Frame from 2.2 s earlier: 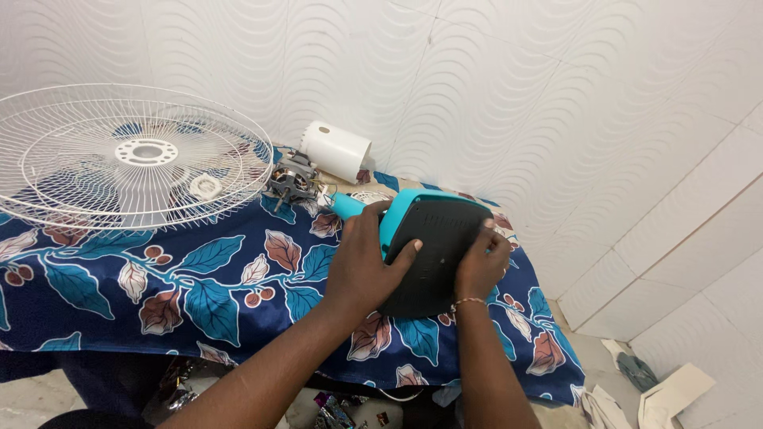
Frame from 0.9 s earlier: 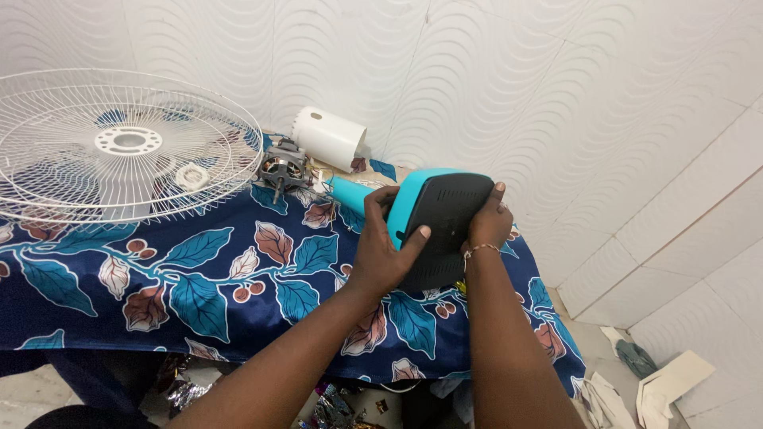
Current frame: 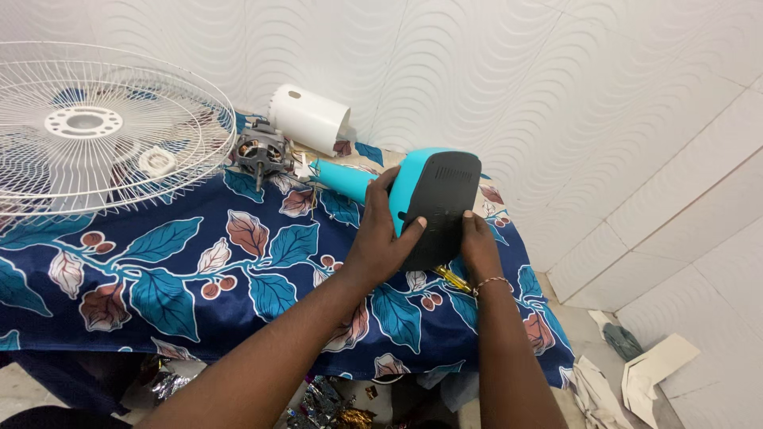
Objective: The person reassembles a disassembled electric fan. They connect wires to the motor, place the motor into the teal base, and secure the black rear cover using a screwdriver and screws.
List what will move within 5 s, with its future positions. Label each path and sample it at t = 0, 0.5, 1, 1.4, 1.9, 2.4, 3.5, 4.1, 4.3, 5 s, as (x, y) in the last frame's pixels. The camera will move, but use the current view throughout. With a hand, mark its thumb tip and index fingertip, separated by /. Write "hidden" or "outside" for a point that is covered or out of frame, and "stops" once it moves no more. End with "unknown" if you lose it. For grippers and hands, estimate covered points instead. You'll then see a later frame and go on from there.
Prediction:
teal fan base with black bottom cover: (426, 203) (426, 201) (427, 202) (408, 200) (397, 209) (397, 215) (412, 205) stops
yellow screwdriver: (453, 279) (446, 282) (486, 255) (487, 259) stops
left hand: (422, 222)/(395, 170) (425, 220)/(398, 166) (422, 225)/(394, 174) (409, 245)/(380, 194) (402, 254)/(380, 200) (300, 217)/(301, 209) (359, 274)/(364, 260) (323, 218)/(329, 209) (327, 212)/(337, 200) (336, 209)/(333, 201)
right hand: (467, 212)/(462, 215) (455, 293)/(462, 284) (472, 231)/(492, 225) (441, 150)/(414, 148) (432, 159)/(412, 172) (433, 159)/(413, 172) (445, 143)/(426, 155) (452, 137)/(431, 150) (450, 138)/(430, 151) (448, 143)/(428, 157)

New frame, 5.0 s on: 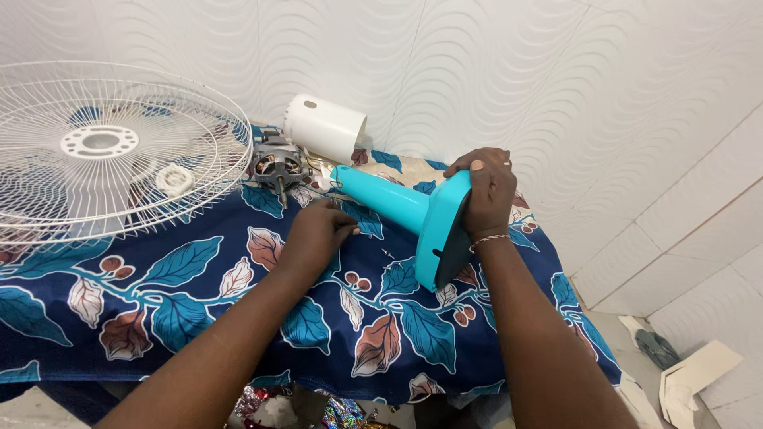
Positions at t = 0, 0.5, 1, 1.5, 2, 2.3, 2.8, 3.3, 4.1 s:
teal fan base with black bottom cover: (440, 224) (439, 228) (449, 206) (458, 209) (463, 202) (457, 205) (462, 202) (466, 205) (459, 222)
small silver screw: hidden hidden hidden hidden hidden hidden hidden (477, 235) (499, 239)
left hand: (357, 231)/(354, 222) (356, 195)/(357, 190) (474, 248)/(474, 234) (463, 247)/(466, 235) (464, 243)/(464, 230) (468, 247)/(466, 236) (466, 241)/(461, 233) (472, 246)/(469, 219) (449, 264)/(408, 207)
right hand: (476, 162)/(453, 175) (478, 165)/(452, 176) (480, 164)/(457, 171) (492, 180)/(488, 158) (476, 220)/(490, 203) (468, 227)/(487, 207) (463, 257)/(471, 237) (474, 240)/(474, 237) (499, 242)/(495, 244)

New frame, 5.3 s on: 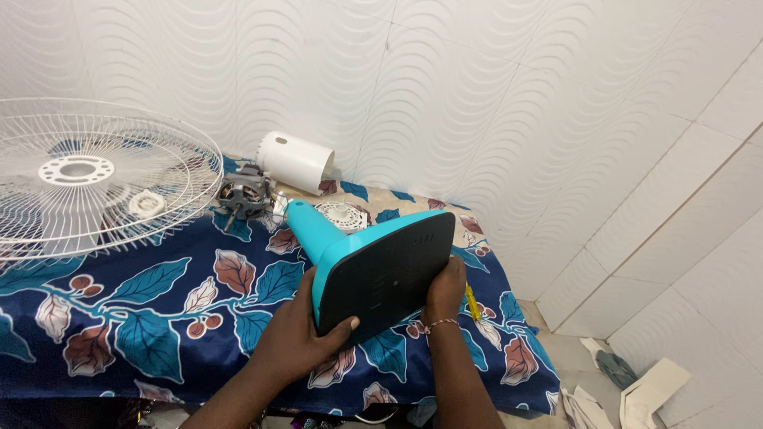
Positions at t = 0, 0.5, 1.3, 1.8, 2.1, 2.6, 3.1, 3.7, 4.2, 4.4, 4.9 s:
teal fan base with black bottom cover: (376, 272) (382, 270) (377, 269) (360, 266) (360, 263) (364, 268) (383, 257) (392, 248) (393, 247) (395, 250) (404, 261)
small silver screw: hidden hidden hidden (330, 191) (336, 201) (363, 229) (349, 293) (360, 301) (370, 309) stops
left hand: (355, 321)/(325, 259) (364, 305)/(336, 253) (362, 307)/(331, 253) (359, 305)/(327, 250) (367, 280)/(329, 244) (363, 276)/(329, 243) (381, 272)/(350, 250) (392, 264)/(359, 237) (395, 263)/(362, 238) (398, 264)/(366, 224) (401, 271)/(392, 215)
right hand: (450, 257)/(433, 259) (460, 259)/(447, 262) (481, 228)/(467, 232) (378, 189)/(376, 197) (389, 196)/(383, 205) (415, 217)/(406, 217) (388, 254)/(386, 276) (389, 243)/(388, 260) (423, 245)/(410, 257) (442, 271)/(450, 271) (465, 303)/(471, 296)

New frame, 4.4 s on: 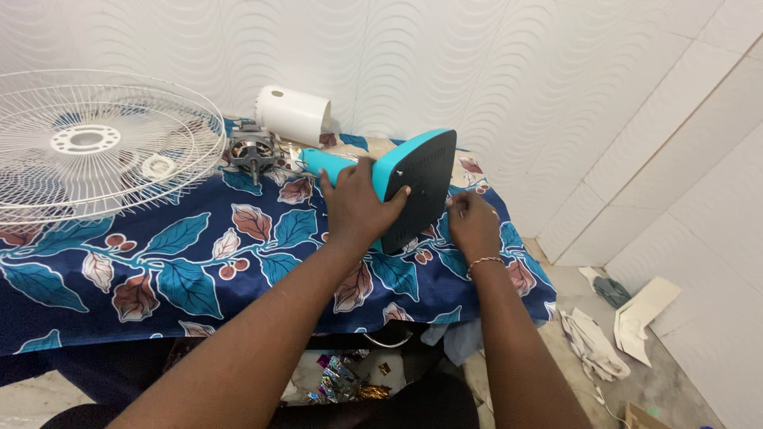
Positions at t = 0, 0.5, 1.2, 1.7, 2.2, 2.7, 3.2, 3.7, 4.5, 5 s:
teal fan base with black bottom cover: (405, 181) (413, 190) (415, 185) (420, 172) (421, 172) stops
yellow screwdriver: hidden (470, 236) (477, 150) (462, 180) (460, 176) (460, 173) (459, 176) stops
small silver screw: (399, 173) (399, 173) (399, 173) (399, 173) (432, 163) (437, 169) (443, 167) (447, 172) stops
left hand: (409, 193)/(377, 160) (412, 200)/(400, 150) (416, 194)/(400, 149) (423, 178)/(407, 136) stops
right hand: (446, 203)/(453, 203) (468, 235)/(472, 229) (471, 154)/(479, 152) (480, 172)/(464, 173) (475, 167)/(465, 170) (472, 166)/(467, 166) (472, 171)/(468, 169) (472, 175)/(465, 170) (479, 175)/(473, 170) (470, 177)/(476, 174)

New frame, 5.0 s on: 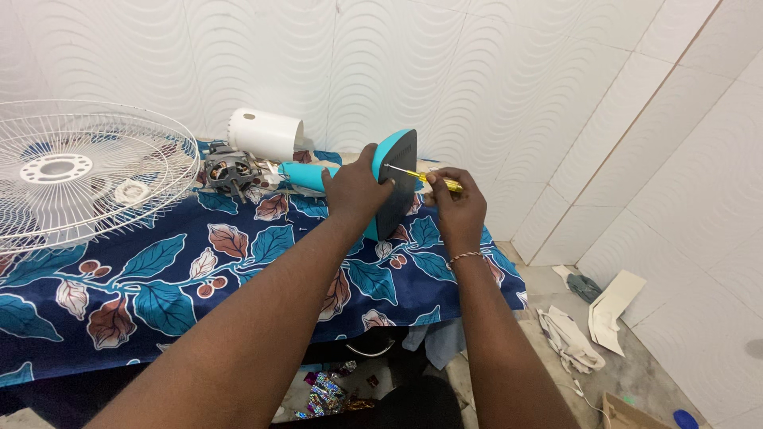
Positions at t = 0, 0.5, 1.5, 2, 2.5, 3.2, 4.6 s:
right hand: (430, 176)/(437, 174) (433, 166)/(438, 171) (441, 165)/(445, 177) (439, 156)/(448, 173) (436, 154)/(441, 157) (428, 173)/(439, 171) (429, 161)/(439, 159)

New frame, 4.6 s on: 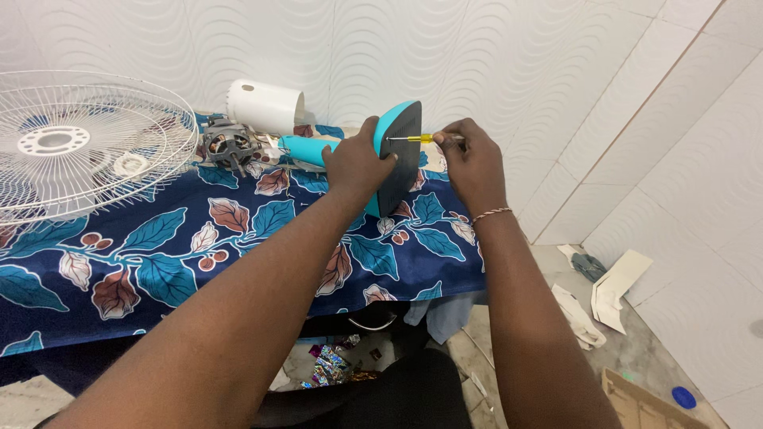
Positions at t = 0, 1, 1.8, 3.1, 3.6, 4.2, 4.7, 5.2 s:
yellow screwdriver: (426, 138) (426, 154) (424, 155) (424, 146) (420, 156) (421, 146) (415, 149) (417, 155)
right hand: (436, 135)/(447, 133) (434, 156)/(442, 153) (431, 152)/(440, 154) (428, 152)/(436, 141) (429, 147)/(424, 176) (428, 151)/(433, 143) (422, 149)/(428, 149) (427, 154)/(425, 168)

